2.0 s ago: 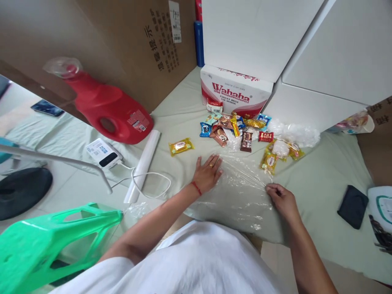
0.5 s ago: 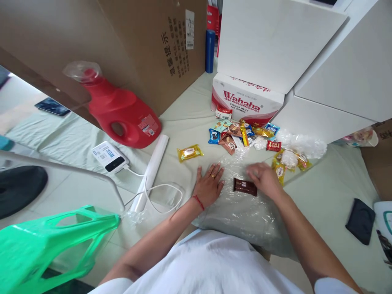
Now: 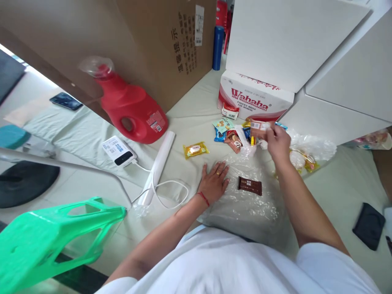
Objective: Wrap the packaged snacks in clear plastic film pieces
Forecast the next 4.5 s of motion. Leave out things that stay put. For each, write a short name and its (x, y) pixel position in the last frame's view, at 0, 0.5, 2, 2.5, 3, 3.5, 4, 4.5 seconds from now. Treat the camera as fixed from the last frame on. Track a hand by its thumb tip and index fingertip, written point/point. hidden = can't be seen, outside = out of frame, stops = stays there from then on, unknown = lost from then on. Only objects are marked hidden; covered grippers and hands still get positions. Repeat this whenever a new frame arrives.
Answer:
clear plastic film piece: (246, 200) (250, 205) (250, 209) (249, 206) (251, 200) (252, 183) (251, 182) (248, 186)
dark brown snack packet: (250, 185) (250, 185) (250, 185) (250, 185) (250, 185) (250, 185) (250, 185) (243, 190)
slim gold snack bar: (252, 140) (252, 140) (252, 178) (247, 186) (247, 186) (247, 186) (247, 186) (239, 183)
light brown snack packet: (260, 131) (281, 174) (277, 163) stops
left hand: (228, 179)/(229, 167) (228, 180)/(230, 167) (228, 179)/(229, 167) (222, 197)/(223, 182) (216, 191)/(218, 192) (216, 158)/(218, 157) (236, 180)/(236, 180) (224, 166)/(223, 164)
right hand: (263, 129)/(260, 130) (296, 175)/(293, 173) (251, 191)/(250, 173) (256, 229)/(254, 209) (276, 209)/(273, 213) (267, 169)/(265, 167) (252, 168)/(250, 168) (243, 196)/(235, 193)

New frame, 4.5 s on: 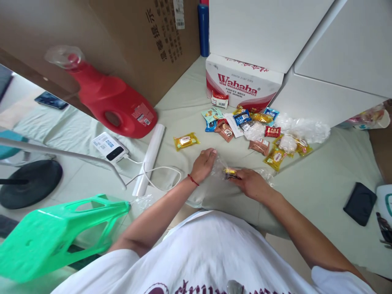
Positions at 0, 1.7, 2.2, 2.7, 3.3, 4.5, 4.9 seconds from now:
clear plastic film piece: (236, 172) (252, 186) (331, 159) (327, 160) stops
dark brown snack packet: (232, 176) hidden (331, 159) (327, 160) stops
clear plastic film piece: (255, 131) (255, 131) (255, 131) (253, 132) (241, 176) (247, 178) (242, 183)
left hand: (215, 155)/(215, 153) (256, 182)/(259, 172) unknown

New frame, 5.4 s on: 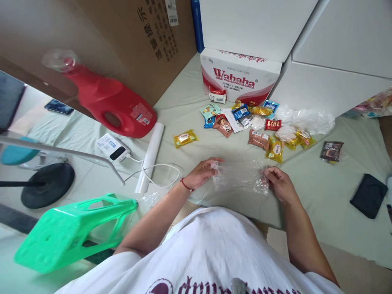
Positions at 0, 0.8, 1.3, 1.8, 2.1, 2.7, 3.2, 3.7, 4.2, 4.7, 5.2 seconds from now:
light brown snack packet: (259, 139) (259, 139) (259, 139) (259, 139) (259, 139) (259, 139) (259, 139) (259, 139) (264, 145) (231, 176) (234, 173)
clear plastic film piece: (241, 176) (241, 171) (229, 170) (221, 178) (221, 183) (240, 167) (246, 172) (238, 171) (239, 174) (238, 181) (238, 180)
left hand: (221, 173)/(221, 166) (209, 163)/(209, 160) (204, 154)/(206, 154) (220, 166)/(217, 167) (229, 166)/(223, 172) (211, 167)/(206, 167) (226, 164)/(233, 162) (223, 194)/(228, 164) (223, 199)/(229, 167) (225, 197)/(226, 163) (223, 197)/(223, 162)
right hand: (264, 171)/(266, 174) (271, 155)/(271, 150) (226, 160)/(222, 163) (230, 170)/(223, 172) (231, 176)/(224, 178) (273, 202)/(266, 201) (264, 170)/(267, 163) (273, 154)/(271, 149) (265, 144)/(260, 142) (232, 183)/(230, 168) (238, 179)/(232, 167)

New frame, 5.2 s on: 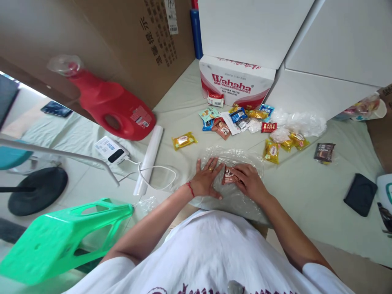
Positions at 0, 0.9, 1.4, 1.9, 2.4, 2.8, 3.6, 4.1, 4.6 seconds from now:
light brown snack packet: (232, 175) (234, 174) (234, 174) (231, 179) (236, 180) (271, 167) (232, 165) (231, 170) (231, 170)
clear plastic film piece: (236, 181) (232, 184) (233, 184) (234, 185) (234, 186) (233, 186) (231, 187) (231, 181) (230, 166)
white snack packet: (230, 123) (244, 128) (241, 165) (226, 172) (230, 171) stops
left hand: (222, 198)/(222, 164) (210, 201)/(214, 168) unknown
right hand: (236, 180)/(230, 169) (250, 133)/(249, 130) (252, 169)/(245, 165) (235, 186)/(229, 174) (243, 179)/(234, 162) (270, 171)/(265, 163) (231, 170)/(231, 156) (243, 211)/(241, 199) (253, 167)/(253, 171)

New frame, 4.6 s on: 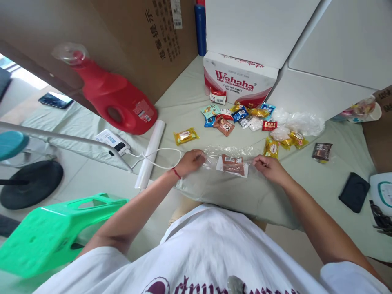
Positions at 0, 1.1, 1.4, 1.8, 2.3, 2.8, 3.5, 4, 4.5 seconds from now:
light brown snack packet: (233, 165) (234, 164) (229, 165) (225, 166) (227, 165) (231, 166) (241, 169) (347, 155) (332, 150)
clear plastic film piece: (232, 162) (231, 161) (228, 160) (231, 166) (235, 167) (241, 166) (242, 168) (353, 155) (336, 151)
white snack packet: (232, 167) (239, 170) hidden hidden hidden (243, 168) (242, 167) (358, 155) (340, 149)
left hand: (206, 158)/(205, 160) (228, 169)/(235, 164) unknown
right hand: (254, 163)/(254, 167) (236, 152)/(234, 156) (233, 167)/(228, 167) (229, 177)/(219, 170) (228, 174)/(220, 175) (251, 166)/(252, 161) (244, 172)/(237, 167) (358, 158)/(357, 155) (352, 153)/(353, 152)

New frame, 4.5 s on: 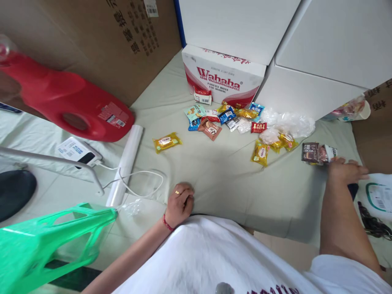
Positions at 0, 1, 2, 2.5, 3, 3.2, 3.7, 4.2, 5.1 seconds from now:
white snack packet: (331, 153) (333, 160) stops
clear plastic film piece: (269, 136) (210, 177) (224, 172) (230, 167) (237, 175) (233, 182) (223, 172) (214, 164) (211, 172)
left hand: (190, 196)/(195, 196) (212, 170)/(214, 169) (202, 169)/(203, 174) (201, 171)/(199, 175) (217, 176)/(197, 154) (220, 181)/(216, 176) (210, 177)/(205, 192) (195, 163)/(205, 174) (186, 169)/(183, 169)
right hand: (343, 156)/(344, 154) (217, 193)/(216, 195) (241, 181)/(242, 183) (248, 166)/(249, 165) (245, 176)/(246, 177) (247, 181)/(247, 177) (239, 138)/(238, 138) (223, 175)/(230, 166) (205, 183)/(200, 174)

